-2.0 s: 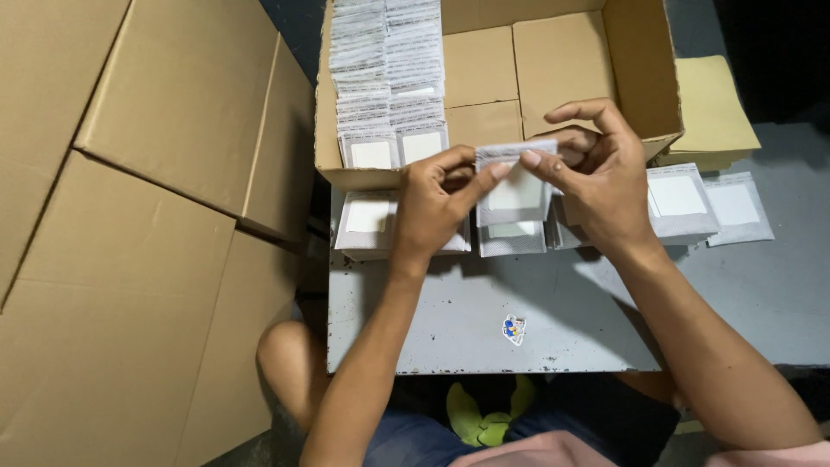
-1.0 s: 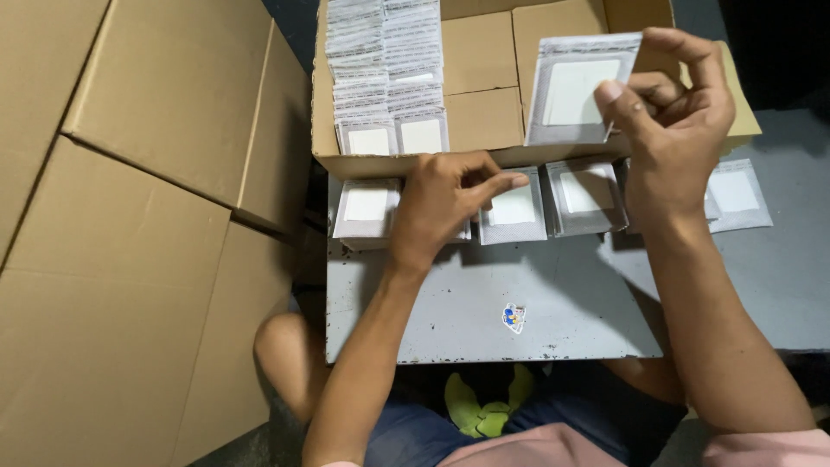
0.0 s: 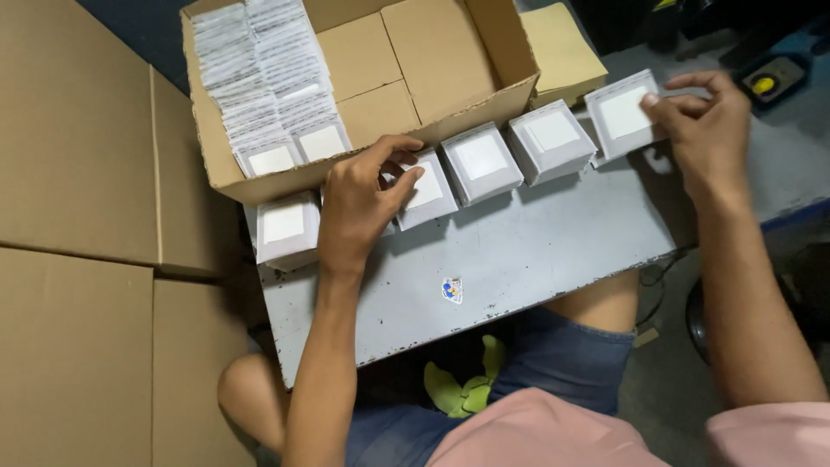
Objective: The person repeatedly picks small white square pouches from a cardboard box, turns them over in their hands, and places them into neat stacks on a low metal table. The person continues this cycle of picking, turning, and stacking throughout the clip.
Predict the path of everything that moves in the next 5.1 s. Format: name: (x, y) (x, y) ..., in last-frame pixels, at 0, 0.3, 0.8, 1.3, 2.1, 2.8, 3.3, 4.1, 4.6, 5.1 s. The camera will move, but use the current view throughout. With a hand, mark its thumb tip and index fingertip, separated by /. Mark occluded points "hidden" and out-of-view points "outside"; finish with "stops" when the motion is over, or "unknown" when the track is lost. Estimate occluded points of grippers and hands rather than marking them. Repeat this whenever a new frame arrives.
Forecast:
small white square pouch: (626, 114) (608, 125) stops
right hand: (647, 101)/(670, 85) (627, 109)/(644, 96) (620, 112)/(638, 99) (614, 126)/(634, 109) (616, 136)/(636, 106) (604, 172)/(610, 138) (598, 168)/(613, 134) (600, 168)/(617, 129) stops

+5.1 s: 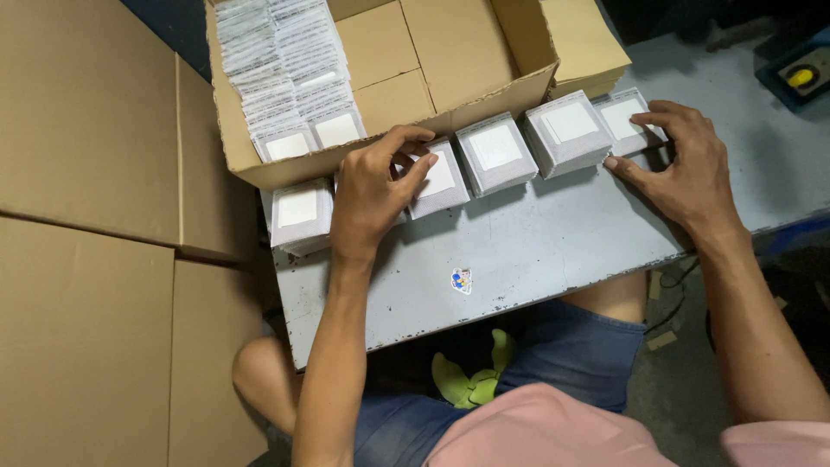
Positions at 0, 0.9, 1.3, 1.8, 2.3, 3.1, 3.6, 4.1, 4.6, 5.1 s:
small white square pouch: (337, 128) (337, 128) (333, 131) (332, 101) (393, 107) (430, 139) (432, 140) (432, 124) (416, 140) (410, 123)
left hand: (436, 159)/(432, 137) (260, 132)/(264, 111) (259, 133)/(255, 109) (272, 124)/(253, 96) (367, 136)/(357, 126) (399, 136)/(397, 136) (408, 141)/(400, 136) (393, 129)/(381, 107) (362, 118)/(370, 131) (376, 125)/(367, 127)
right hand: (611, 164)/(636, 119) (372, 112)/(373, 92) (323, 137)/(358, 108) (334, 84)/(341, 78) (381, 95)/(388, 78) (415, 109)/(417, 103) (422, 101)/(431, 104) (425, 112)/(442, 111) (432, 90)/(430, 114) (425, 99)/(432, 108)

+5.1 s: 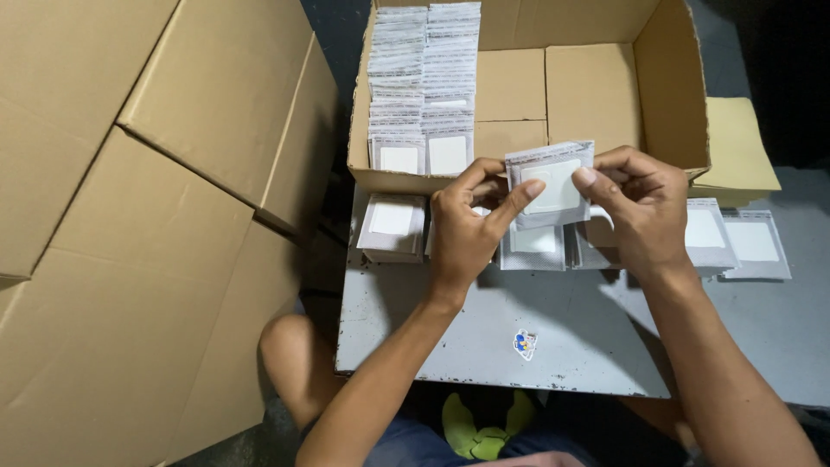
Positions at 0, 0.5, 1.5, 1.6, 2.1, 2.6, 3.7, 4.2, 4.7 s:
small white square pouch: (550, 185) (548, 177) (543, 191) (544, 191) (553, 161) (557, 164) (558, 164) (561, 164) (568, 159)
left hand: (540, 190)/(520, 183) (536, 187)/(509, 149) (535, 182)/(522, 192) (535, 181)/(525, 190) (545, 193)/(507, 140) (534, 182)/(499, 137) (531, 175)/(490, 137) (529, 174)/(491, 137) (543, 188)/(509, 145)
right hand: (581, 171)/(581, 180) (572, 180)/(580, 169) (589, 171)/(591, 177) (591, 174)/(589, 174) (578, 175)/(596, 156) (571, 172)/(595, 116) (597, 158)/(591, 149) (571, 168)/(574, 161) (577, 166)/(584, 159)

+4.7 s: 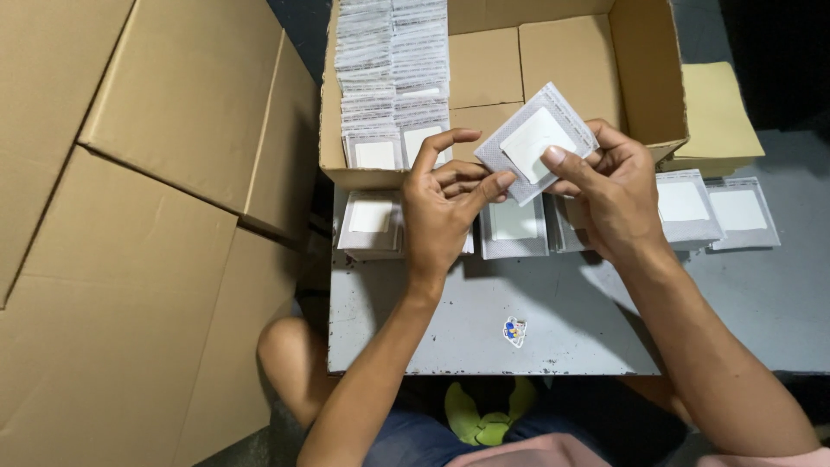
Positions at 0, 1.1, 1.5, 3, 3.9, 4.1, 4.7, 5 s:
small white square pouch: (537, 144) (522, 149) (530, 167) (527, 198) (507, 141) (502, 139) (530, 162) (542, 151)
left hand: (511, 177)/(474, 134) (505, 170)/(462, 126) (515, 184)/(473, 129) (506, 168)/(504, 169) (515, 178)/(478, 146) (514, 177)/(476, 144) (532, 201)/(508, 168) (533, 205)/(515, 168)
right hand: (547, 150)/(556, 142) (519, 186)/(531, 147) (549, 157)/(547, 155) (546, 160)/(538, 161) (525, 181)/(537, 140) (539, 160)/(536, 147) (562, 141)/(560, 146) (556, 148)/(566, 143)

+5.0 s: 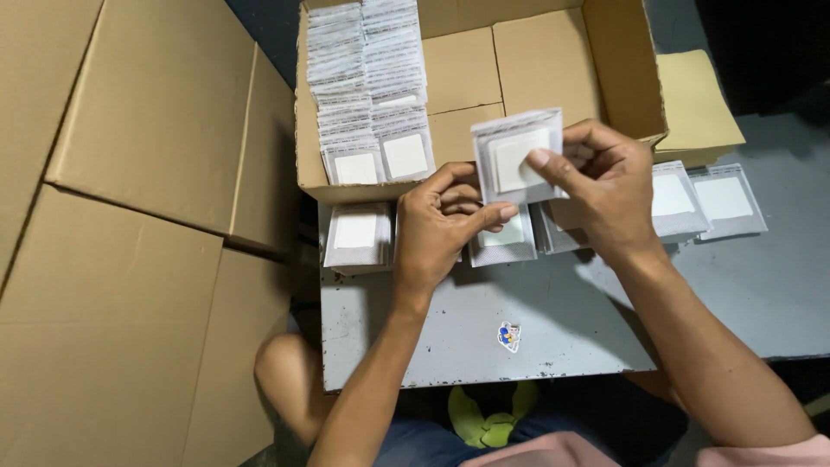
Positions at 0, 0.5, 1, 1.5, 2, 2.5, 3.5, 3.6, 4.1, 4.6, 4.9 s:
small white square pouch: (520, 158) (624, 94) (814, 160) (740, 199) (732, 199) stops
small white square pouch: (406, 154) (406, 154) (406, 154) (406, 154) (406, 154) (406, 154) (410, 155) (414, 150) (427, 100) (489, 156) (500, 188)
left hand: (515, 214)/(494, 177) (512, 198)/(514, 183) (541, 234)/(543, 199) (549, 238)/(548, 204) (545, 237)/(548, 203) (481, 187)/(474, 173) (375, 168)/(383, 155) (375, 169)/(380, 155) (371, 163)/(348, 121) (454, 179)/(442, 153) (465, 178)/(462, 165)
right hand: (533, 154)/(543, 148) (649, 105)/(654, 101) outside (772, 203)/(792, 184) (765, 204)/(782, 193) (800, 173)/(803, 174) (412, 148)/(428, 133) (416, 144)/(428, 129) (451, 89)/(452, 77) (506, 170)/(508, 144) (510, 174)/(508, 159)

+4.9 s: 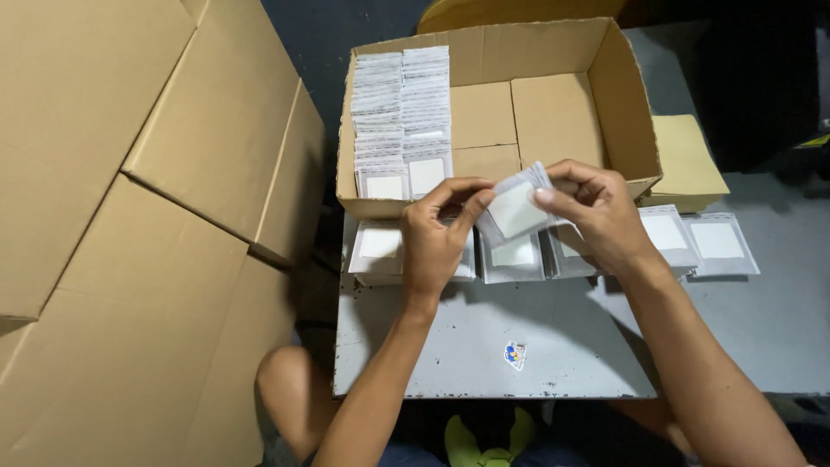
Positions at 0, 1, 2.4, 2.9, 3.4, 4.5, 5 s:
small white square pouch: (519, 208) (558, 199) (533, 223) (507, 189) (502, 193) (516, 208) (512, 197)
left hand: (494, 191)/(490, 182) (532, 232)/(517, 206) (527, 225)/(518, 197) (516, 205)/(489, 180) (510, 205)/(471, 165) (509, 216)/(512, 212) (511, 204)/(475, 158)
right hand: (530, 194)/(528, 183) (560, 182)/(568, 184) (536, 203)/(537, 176) (531, 215)/(542, 157) (526, 221)/(539, 161) (552, 207)/(551, 154) (543, 202)/(551, 170)

